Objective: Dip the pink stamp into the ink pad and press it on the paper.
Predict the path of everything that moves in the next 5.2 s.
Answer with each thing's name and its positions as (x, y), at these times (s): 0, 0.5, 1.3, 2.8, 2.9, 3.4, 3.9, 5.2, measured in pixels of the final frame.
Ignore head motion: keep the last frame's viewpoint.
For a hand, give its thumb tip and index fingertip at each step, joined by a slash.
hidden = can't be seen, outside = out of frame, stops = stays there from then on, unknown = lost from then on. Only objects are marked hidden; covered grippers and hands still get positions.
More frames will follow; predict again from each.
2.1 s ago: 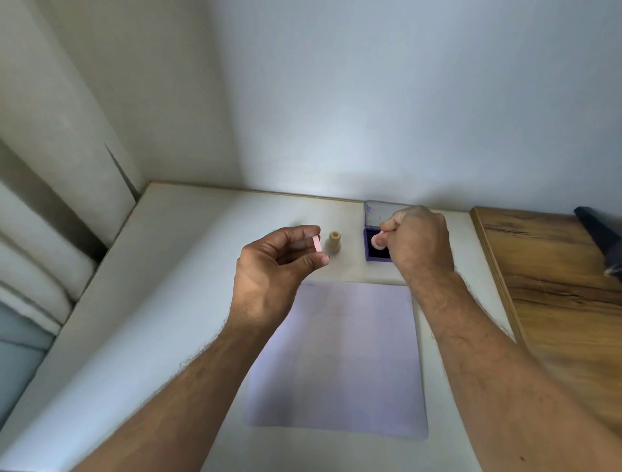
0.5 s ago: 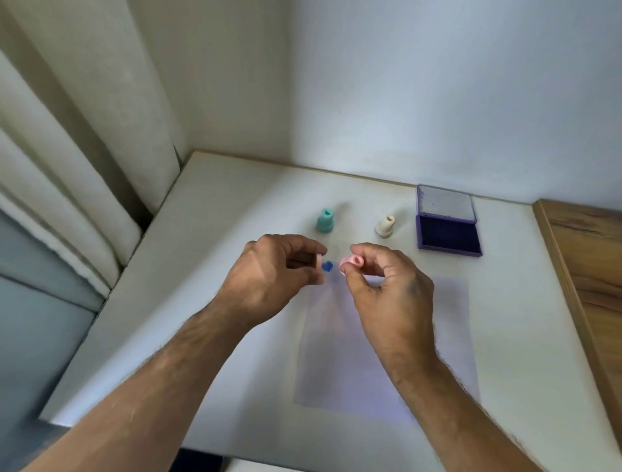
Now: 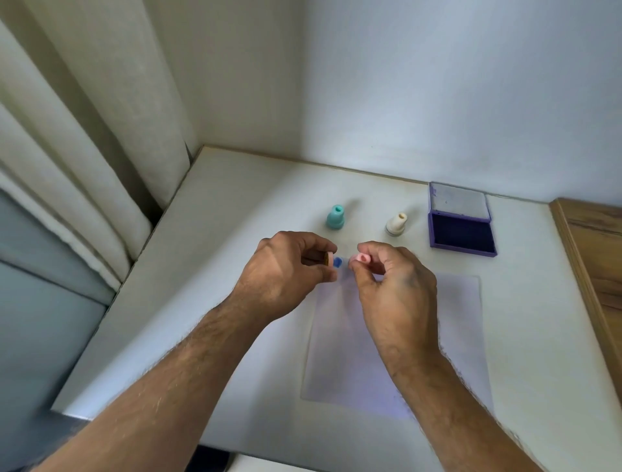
pink stamp: (361, 260) (356, 263) (356, 262) (404, 248) (404, 249) (403, 249) (400, 254) (379, 220)
pink stamp cap: (329, 260) (333, 261) (334, 256) (387, 245) (390, 243) (387, 244) (383, 248) hidden
left hand: (335, 272)/(337, 249) (336, 272)/(338, 250) (339, 266)/(337, 245) (385, 263)/(392, 237) (387, 261)/(394, 236) (385, 259)/(390, 235) (379, 261)/(384, 241) (331, 209)/(341, 194)
right hand: (355, 256)/(364, 241) (360, 262)/(359, 259) (356, 256)/(360, 255) (410, 254)/(407, 241) (411, 255)/(408, 240) (404, 260)/(408, 241) (401, 262)/(410, 235) (379, 214)/(381, 202)

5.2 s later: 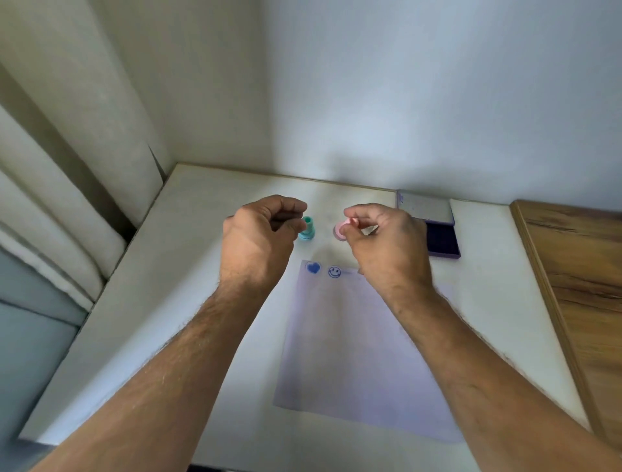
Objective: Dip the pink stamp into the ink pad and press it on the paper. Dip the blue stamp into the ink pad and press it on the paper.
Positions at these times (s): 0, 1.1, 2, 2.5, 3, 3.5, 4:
blue-green stamp: (307, 229) (307, 229) (389, 249) (382, 249) (377, 241) (388, 235) (433, 228)
blue-green stamp cap with yellow smiley: hidden hidden (375, 246) (375, 244) (368, 239) stops
left hand: (297, 220)/(305, 206) (285, 216)/(290, 195) (384, 269)/(378, 231) (379, 261)/(376, 229) (373, 260)/(373, 227) (369, 253)/(376, 224) (371, 254)/(380, 227)
right hand: (344, 223)/(347, 211) (309, 220)/(303, 195) (393, 258)/(393, 244) (383, 261)/(378, 242) (385, 245)/(383, 230) (395, 242)/(392, 227) (439, 226)/(446, 213)

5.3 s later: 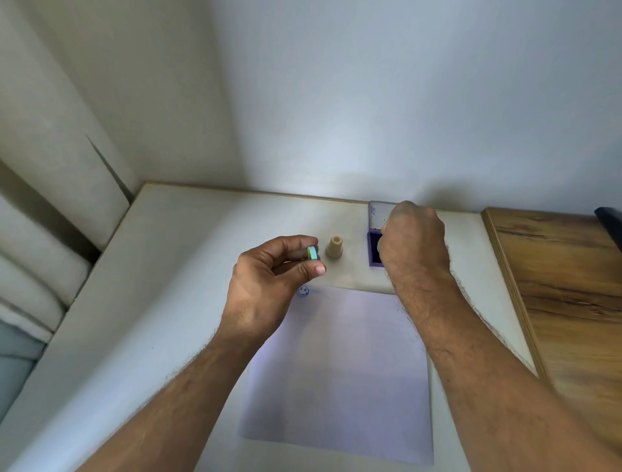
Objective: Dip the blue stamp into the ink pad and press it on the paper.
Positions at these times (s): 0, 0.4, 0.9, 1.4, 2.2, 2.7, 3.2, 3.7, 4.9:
blue-green stamp: hidden hidden (372, 244) (343, 280) (327, 288) (321, 290) (321, 290) (321, 290) (356, 283)
blue-green stamp cap with yellow smiley: (312, 253) (289, 243) (280, 246) (283, 261) (280, 269) (282, 271) (282, 272) (281, 273) (283, 249)
left hand: (319, 266)/(316, 243) (303, 250)/(291, 227) (292, 251)/(288, 226) (288, 268)/(292, 247) (288, 272)/(287, 254) (291, 275)/(289, 257) (293, 276)/(289, 258) (293, 276)/(289, 259) (293, 261)/(285, 232)
right hand: (401, 238)/(395, 229) (400, 242)/(394, 237) (383, 245)/(386, 225) (352, 282)/(351, 273) (320, 287)/(332, 267) (317, 294)/(326, 272) (325, 289)/(327, 281) (320, 290)/(327, 275) (361, 284)/(368, 267)

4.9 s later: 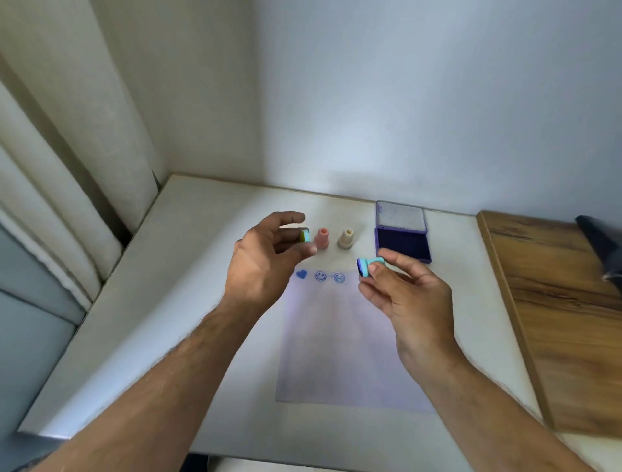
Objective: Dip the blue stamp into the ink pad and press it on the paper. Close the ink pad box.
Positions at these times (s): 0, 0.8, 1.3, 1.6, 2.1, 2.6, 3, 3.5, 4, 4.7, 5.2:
blue-green stamp: (368, 267) (343, 255) (344, 255) (344, 255) (340, 260) (338, 261) (338, 246) (299, 228) (296, 234) stops
blue-green stamp cap with yellow smiley: (305, 236) (328, 247) (332, 250) (332, 251) (329, 254) (326, 256) (328, 243) hidden hidden hidden hidden
left hand: (314, 246)/(308, 221) (332, 263)/(330, 239) (334, 265)/(333, 243) (333, 264)/(333, 243) (327, 269)/(330, 250) (326, 272)/(324, 255) (325, 248)/(324, 229) (265, 230)/(274, 207) (261, 239)/(276, 211) (268, 231)/(285, 207) (374, 199)/(380, 197)
right hand: (373, 268)/(379, 253) (350, 258)/(351, 248) (350, 260)/(353, 245) (348, 263)/(349, 243) (343, 266)/(348, 244) (344, 261)/(344, 248) (343, 243)/(347, 234) (292, 228)/(293, 218) (298, 232)/(296, 220) (302, 223)/(312, 218) (427, 213)/(420, 214)

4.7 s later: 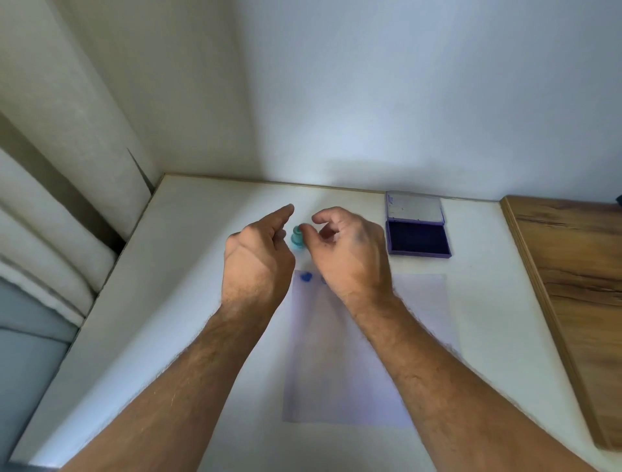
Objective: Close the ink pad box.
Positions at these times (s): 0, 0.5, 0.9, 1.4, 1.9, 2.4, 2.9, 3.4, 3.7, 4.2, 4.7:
purple ink pad box with lid: (418, 236) (418, 236) (417, 236) (419, 235) (430, 239) (426, 236) (425, 229) (432, 236) (430, 236) (431, 235) (438, 237)
left hand: (267, 232)/(285, 204) (384, 189)/(390, 187) (388, 199)/(382, 196) (390, 201)/(391, 199) (403, 231)/(404, 215) (412, 248)/(394, 222) (414, 255)/(392, 228) (414, 259)/(393, 216) (413, 261)/(398, 214) (413, 261)/(402, 217) (419, 207)/(415, 189)
right hand: (303, 221)/(315, 214) (445, 201)/(437, 203) (443, 205)/(446, 208) (448, 201)/(449, 199) (461, 226)/(454, 212) (464, 255)/(448, 221) (426, 246)/(440, 206) (433, 254)/(427, 209) (441, 251)/(424, 210) (435, 250)/(440, 218) (451, 223)/(465, 195)

